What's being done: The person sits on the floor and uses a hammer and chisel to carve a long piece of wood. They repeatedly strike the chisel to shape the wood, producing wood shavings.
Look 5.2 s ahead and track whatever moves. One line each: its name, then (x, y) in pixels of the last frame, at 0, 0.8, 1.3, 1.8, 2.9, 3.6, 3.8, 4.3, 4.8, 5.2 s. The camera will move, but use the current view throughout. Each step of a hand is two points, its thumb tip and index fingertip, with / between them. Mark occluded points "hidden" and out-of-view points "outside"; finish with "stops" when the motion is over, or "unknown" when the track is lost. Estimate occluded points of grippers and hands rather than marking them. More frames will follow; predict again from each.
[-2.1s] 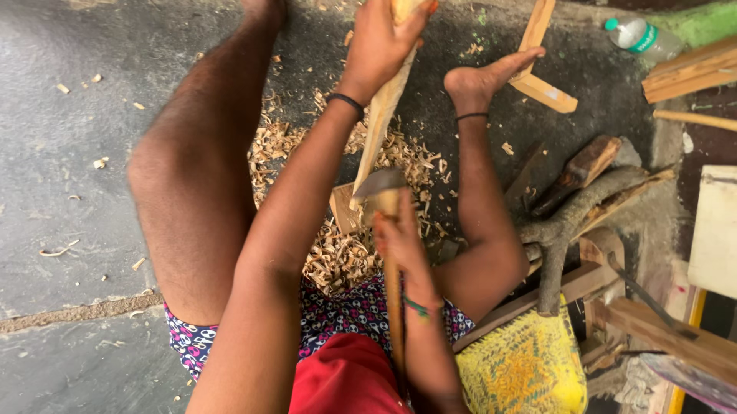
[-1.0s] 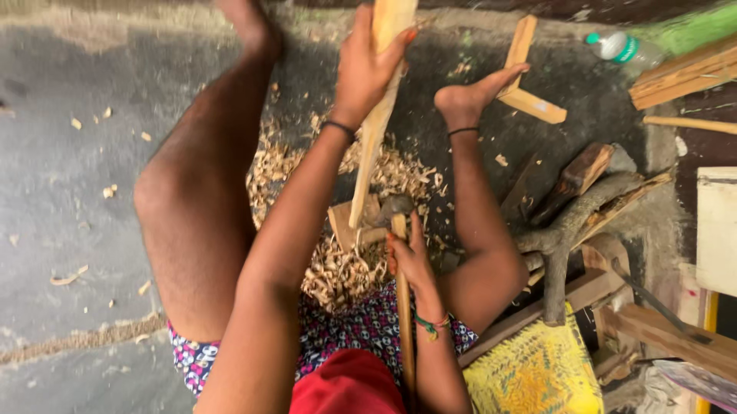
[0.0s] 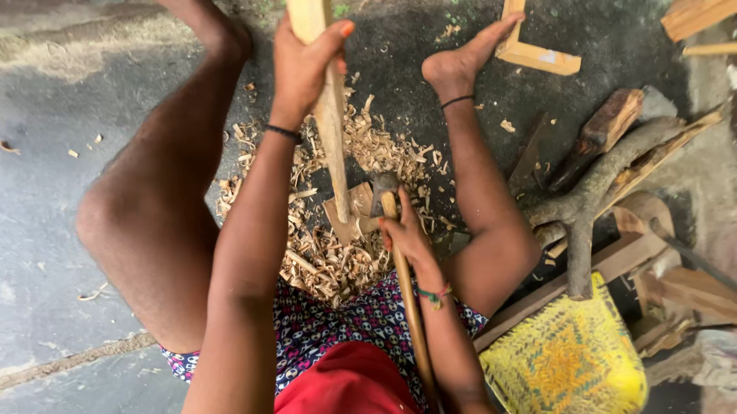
long tapered wooden stick: (324, 80) (333, 79) (335, 73) (333, 60) (334, 53) (359, 36) (332, 31) (327, 73) (333, 76) (335, 74)
adze-like hammer with wooden handle: (398, 251) (378, 247) (379, 253) (427, 232) (373, 247) (380, 269) (379, 249) (382, 259) (405, 252) (371, 275)
left hand: (347, 26)/(330, 19) (348, 38)/(352, 24) (347, 41)/(345, 30) (349, 32)/(342, 23) (346, 29)/(345, 8) (383, 47)/(374, 21) (351, 31)/(351, 6) (335, 37)/(333, 19) (344, 45)/(346, 34) (346, 44)/(346, 25)
right hand: (381, 222)/(398, 184) (357, 214)/(384, 179) (356, 224)/(370, 192) (418, 200)/(446, 153) (356, 215)/(375, 178) (329, 198)/(338, 169) (321, 205)/(329, 175) (358, 224)/(372, 182) (395, 232)/(414, 189) (351, 249)/(364, 215)

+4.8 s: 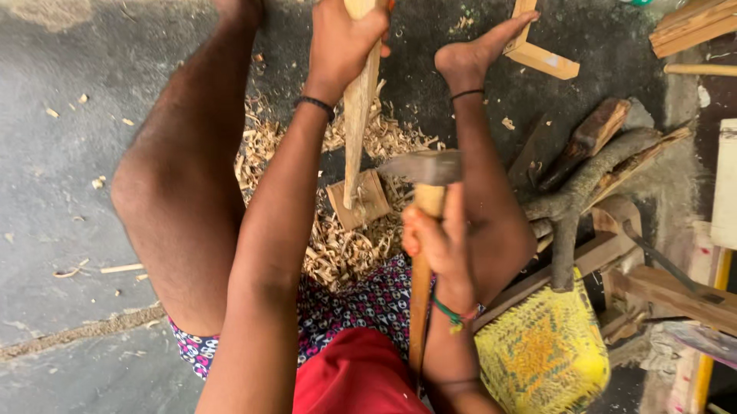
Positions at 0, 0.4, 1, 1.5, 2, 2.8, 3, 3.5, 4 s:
adze-like hammer with wooden handle: (425, 236) (377, 258) (387, 249) (456, 238) (392, 251) (407, 237) (428, 239) (411, 238) (383, 251)
left hand: (381, 20)/(382, 8) (383, 19)/outside (392, 7)/outside (392, 17)/outside (389, 14)/outside (389, 7)/outside (389, 10)/(383, 0) outside (395, 14)/(378, 2)
right hand: (417, 215)/(436, 173) (358, 232)/(370, 198) (371, 219)/(386, 189) (460, 216)/(483, 172) (378, 211)/(389, 178) (393, 201)/(410, 163) (419, 208)/(436, 166) (399, 201)/(417, 163) (363, 212)/(381, 180)

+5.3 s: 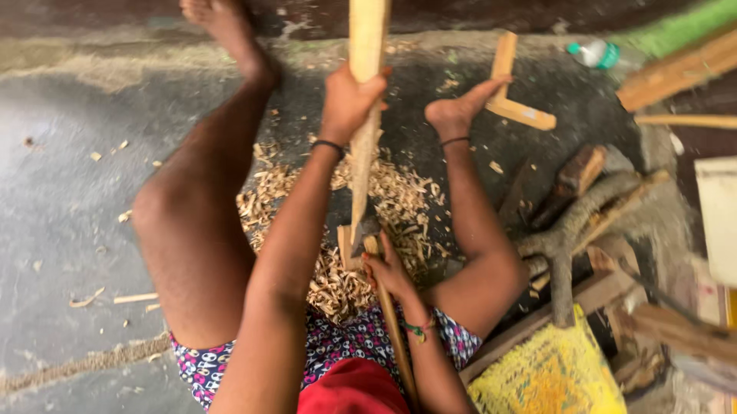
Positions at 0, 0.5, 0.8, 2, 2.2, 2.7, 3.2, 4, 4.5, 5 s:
long tapered wooden stick: (367, 92) (359, 95) (357, 94) (448, 62) (440, 93) (380, 65) (441, 93) (453, 100) (462, 113) (493, 131)
adze-like hammer with wooden handle: (382, 287) (404, 281) (396, 278) (403, 275) (393, 297) (385, 288) (400, 290) outside (460, 328) outside
left hand: (384, 75)/(376, 64) (383, 76)/(365, 59) (379, 70)/(355, 51) (480, 50)/(479, 23) (479, 73)/(473, 61) (414, 26)/(404, 17) (490, 69)/outside (500, 94)/(506, 42) (505, 130)/(497, 73) (537, 144)/(531, 60)
right hand: (363, 253)/(380, 225) (392, 238)/(393, 224) (384, 241)/(387, 227) (390, 241)/(391, 225) (380, 253)/(383, 241) (370, 254)/(381, 222) (386, 247)/(402, 215) outside/(708, 327) (460, 283)/(483, 239) outside/(613, 391)

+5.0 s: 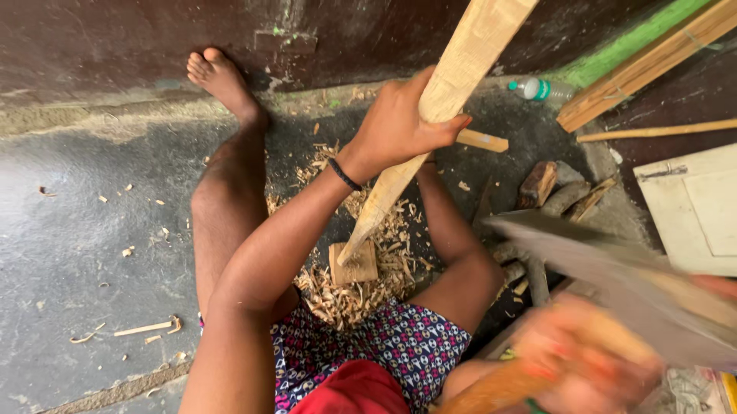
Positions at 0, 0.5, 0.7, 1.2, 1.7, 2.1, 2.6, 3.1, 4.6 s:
long tapered wooden stick: (434, 118) (418, 108) (423, 102) (428, 110) (443, 119) (437, 115) (459, 129) (425, 109) (437, 129)
adze-like hammer with wooden handle: (582, 339) (505, 313) (638, 361) (442, 281) (507, 312) (452, 286) (445, 277) (618, 325) (506, 300)
left hand: (464, 123)/(451, 68) (448, 111)/(435, 69) (450, 110)/(438, 63) (453, 121)/(441, 76) (472, 129)/(459, 72) (468, 122)/(456, 74) (478, 132)/(467, 81) (456, 118)/(447, 66) (467, 131)/(458, 71)
right hand: (572, 339)/(554, 304) (495, 289)/(484, 278) (663, 393)/(616, 354) (435, 257)/(463, 199) (465, 269)/(470, 241) (445, 257)/(449, 236) (445, 251)/(457, 223) (581, 313)/(575, 307) (483, 272)/(475, 268)

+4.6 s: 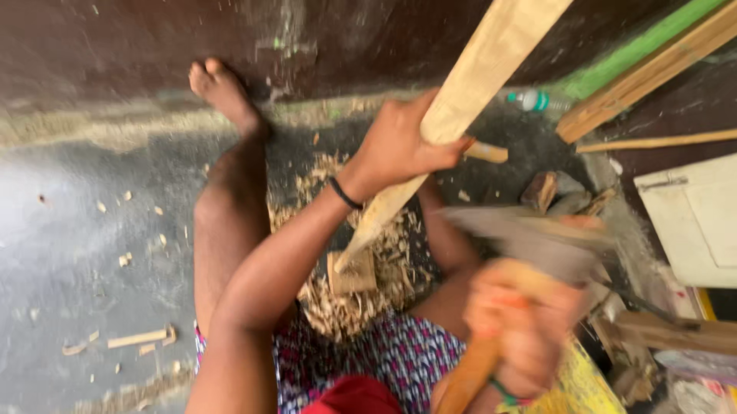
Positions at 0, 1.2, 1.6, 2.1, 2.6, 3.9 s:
long tapered wooden stick: (436, 136) (441, 123) (428, 130) (424, 142) (422, 122) (413, 125)
adze-like hammer with wooden handle: (507, 308) (420, 288) (543, 316) (418, 294) (542, 318) (466, 296)
left hand: (465, 138)/(456, 79) (464, 137)/(449, 95) (462, 133)/(448, 85) (457, 140)/(447, 88) (456, 125)/(441, 81) (443, 120)/(430, 77)
right hand: (484, 279)/(475, 276) (406, 264)/(417, 236) (535, 323)/(566, 270) (402, 253)/(411, 230) (480, 295)/(483, 287) (467, 289)/(497, 239)

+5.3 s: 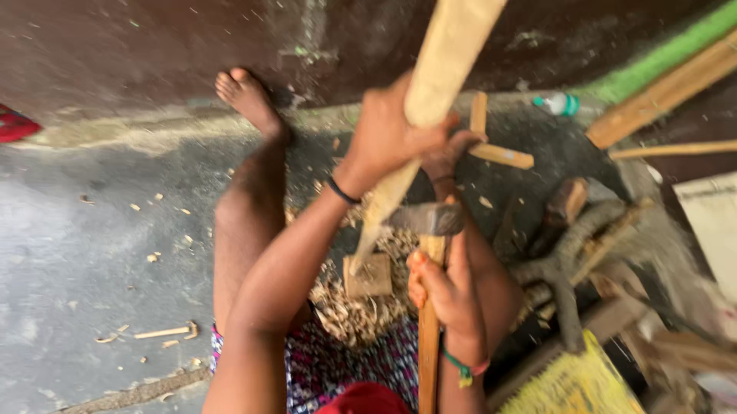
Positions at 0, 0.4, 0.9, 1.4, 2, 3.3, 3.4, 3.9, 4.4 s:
long tapered wooden stick: (421, 121) (431, 126) (426, 121) (431, 122) (438, 121) (422, 114) (427, 112) (423, 119) (411, 103)
adze-like hammer with wooden handle: (431, 287) (587, 345) (443, 301) (413, 297) (551, 342) (492, 308) (570, 328) (415, 287) (532, 329)
left hand: (449, 113)/(433, 70) (461, 119)/(440, 74) (457, 133)/(435, 85) (466, 130)/(445, 92) (468, 122)/(445, 81) (452, 111)/(430, 67) (456, 113)/(433, 79) (443, 114)/(422, 73) (440, 98)/(417, 62)
right hand: (419, 252)/(450, 204) (505, 311)/(513, 266) (434, 277)/(435, 266) (406, 270)/(417, 237) (484, 299)/(495, 259) (477, 286)/(472, 284) (584, 353)/(541, 332) (402, 262)/(421, 232) (529, 316)/(519, 318)

